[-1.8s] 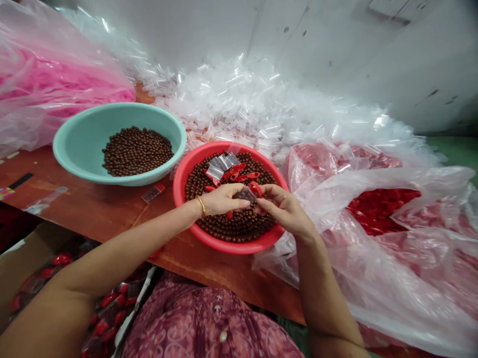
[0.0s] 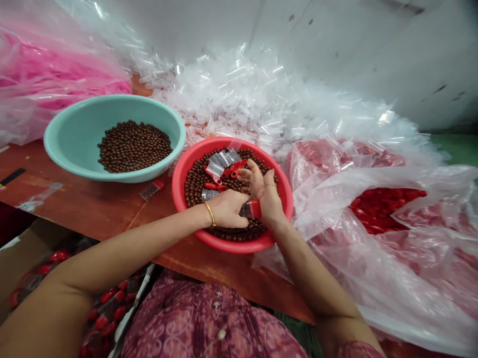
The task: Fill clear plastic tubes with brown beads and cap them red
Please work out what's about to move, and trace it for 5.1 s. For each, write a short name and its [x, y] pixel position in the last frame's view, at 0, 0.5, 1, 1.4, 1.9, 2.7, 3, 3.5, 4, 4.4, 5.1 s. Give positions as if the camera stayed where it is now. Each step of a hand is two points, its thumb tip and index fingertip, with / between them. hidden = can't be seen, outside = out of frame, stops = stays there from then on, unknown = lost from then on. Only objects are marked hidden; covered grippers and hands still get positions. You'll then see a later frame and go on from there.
clear plastic tube: [246, 210] [217, 191] [84, 250] hidden hidden hidden hidden hidden hidden hidden hidden
red plastic cap: [255, 209] [227, 186] hidden hidden hidden hidden hidden hidden hidden hidden hidden
clear plastic tube: [210, 195] [210, 195] [210, 195] [219, 197] [232, 185] [213, 204] [218, 200] [248, 190] [253, 186] [243, 170] [248, 177]
red plastic cap: hidden hidden hidden hidden hidden hidden hidden [278, 170] [273, 174] [250, 200] [278, 169]
clear plastic tube: hidden hidden hidden hidden hidden [243, 182] [235, 183] [225, 196] stops
left hand: [244, 221]/[243, 218] [224, 201]/[219, 194] [100, 236]/[103, 236] [215, 205]/[209, 193] [237, 194]/[233, 191] [210, 207]/[210, 205] [214, 204]/[213, 204] [251, 199]/[252, 196] [255, 199]/[255, 183] [250, 181]/[248, 166] [248, 192]/[253, 179]
right hand: [268, 168]/[240, 162] [241, 183]/[229, 182] [236, 200]/[234, 202] [254, 204]/[245, 199] [234, 200]/[235, 195] [231, 194]/[243, 195] [242, 184]/[245, 184] [275, 170]/[274, 172] [268, 178]/[268, 175] [251, 202]/[249, 202] [262, 170]/[260, 172]

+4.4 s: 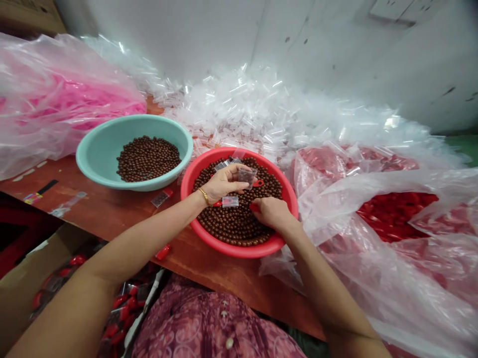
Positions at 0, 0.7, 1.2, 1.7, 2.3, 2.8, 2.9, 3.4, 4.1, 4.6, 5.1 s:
clear plastic tube: [245, 177] [251, 184] [251, 190] [251, 187] [249, 186] [245, 186] [246, 187] [247, 192] [245, 211] [127, 228] hidden
red plastic cap: [255, 207] [278, 176] [267, 178] [271, 181] [259, 180] [251, 180] [254, 183] [253, 188] [251, 210] [135, 218] hidden
left hand: [252, 187]/[250, 173] [251, 198]/[255, 185] [255, 204]/[257, 193] [256, 198]/[257, 191] [255, 194]/[252, 189] [252, 196]/[249, 188] [252, 198]/[250, 189] [248, 202]/[245, 198] [244, 218]/[246, 208] [145, 226]/[140, 228] [157, 222]/[159, 217]
right hand: [255, 208]/[254, 208] [262, 176]/[261, 179] [249, 181]/[250, 185] [265, 178]/[257, 179] [259, 188]/[256, 179] [256, 193]/[247, 172] [257, 194]/[249, 173] [256, 203]/[246, 182] [248, 171]/[235, 169] [235, 198]/[232, 196] [231, 207]/[225, 207]

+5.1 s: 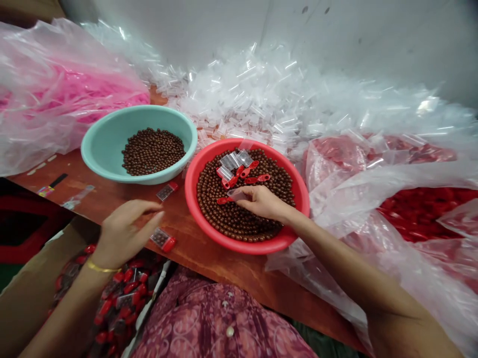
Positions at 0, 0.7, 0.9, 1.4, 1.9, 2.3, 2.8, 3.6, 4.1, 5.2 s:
clear plastic tube: [238, 196] [211, 181] [217, 190] [236, 188] [259, 185] [256, 185] [252, 182] stops
red plastic cap: hidden hidden [246, 176] [282, 172] [280, 172] [273, 176] [279, 173] [278, 173] [276, 180] [259, 162]
left hand: [161, 217]/[163, 211] [210, 186]/[215, 179] [212, 187]/[213, 189] [238, 204]/[241, 205] [264, 199]/[261, 186] [264, 197]/[258, 186] [262, 192]/[257, 187] [262, 194]/[258, 189] [262, 192]/[259, 189] [255, 191]/[259, 183]
right hand: [237, 202]/[231, 202] [227, 196]/[226, 196] [247, 185]/[245, 184] [277, 177]/[273, 175] [275, 177]/[272, 177] [265, 182]/[262, 174] [265, 179]/[265, 177] [267, 180]/[267, 180] [266, 190]/[267, 186] [250, 164]/[247, 170]

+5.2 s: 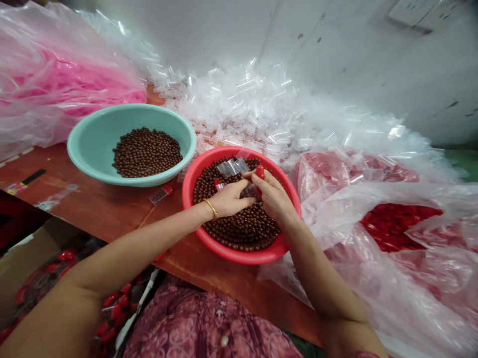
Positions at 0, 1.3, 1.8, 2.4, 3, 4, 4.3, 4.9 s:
clear plastic tube: [251, 191] [246, 196] [248, 190] [245, 182] [152, 196] hidden hidden hidden
red plastic cap: [260, 172] [252, 178] [251, 177] [250, 177] [163, 186] hidden hidden hidden
clear plastic tube: [225, 187] [225, 187] [225, 187] [225, 187] [225, 187] [226, 200] [239, 201] [261, 203]
red plastic cap: hidden hidden hidden hidden [258, 191] [273, 185] [271, 186] [266, 193]
left hand: [254, 200]/[257, 192] [253, 208]/[248, 204] [263, 204]/[257, 196] [256, 189]/[251, 176] [171, 192]/[172, 174] [226, 196]/[225, 198] [225, 207]/[217, 210] [259, 213]/[262, 207]
right hand: [252, 173]/[248, 179] [249, 190]/[247, 194] [249, 181]/[237, 163] [239, 197]/[248, 167] [249, 191]/[248, 181] [270, 195]/[263, 185] [270, 195]/[262, 185] unknown

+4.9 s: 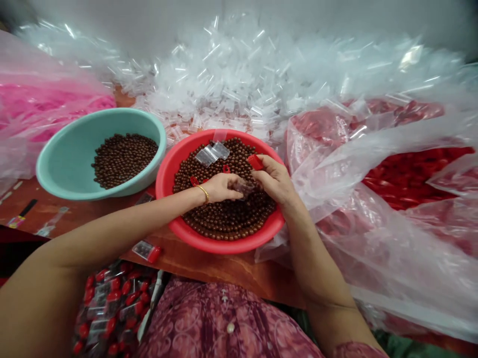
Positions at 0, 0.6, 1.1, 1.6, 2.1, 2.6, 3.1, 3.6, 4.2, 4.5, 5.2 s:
clear plastic tube: [245, 187] [217, 174] [219, 174] [220, 177] [213, 170] [218, 170] [214, 176] [212, 175] [204, 178] [212, 176] [208, 185]
red plastic cap: [248, 176] [246, 184] [252, 160] [235, 157] [239, 166] [224, 158] [223, 166] [220, 165] [214, 172] [219, 169] [219, 180]
left hand: [244, 198]/[247, 191] [229, 181]/[224, 174] [226, 186]/[226, 175] [228, 190]/[227, 181] [224, 185]/[225, 171] [222, 185]/[226, 174] [224, 184]/[223, 177] [226, 183]/[222, 178] [224, 187]/[218, 180] [228, 185]/[224, 182] [227, 196]/[221, 192]

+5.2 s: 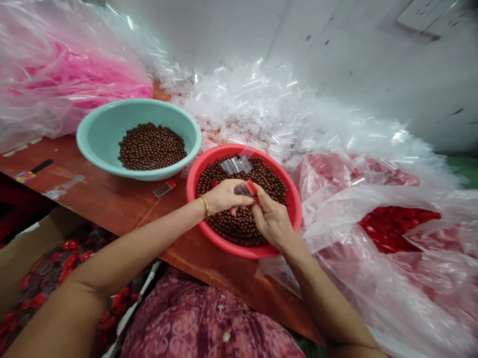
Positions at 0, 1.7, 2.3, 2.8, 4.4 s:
clear plastic tube: [243, 190] [96, 237] hidden hidden hidden
red plastic cap: hidden [229, 191] [258, 189] [264, 184] hidden
clear plastic tube: [229, 167] [229, 167] [234, 164] [249, 168] [260, 181]
left hand: [258, 203]/[251, 199] [105, 238]/[105, 230] [234, 168]/[225, 169] [247, 174]/[240, 170] [258, 192]/[261, 181]
right hand: [256, 203]/[247, 183] [230, 194]/[235, 194] [258, 193]/[257, 198] [263, 189]/[261, 192] unknown

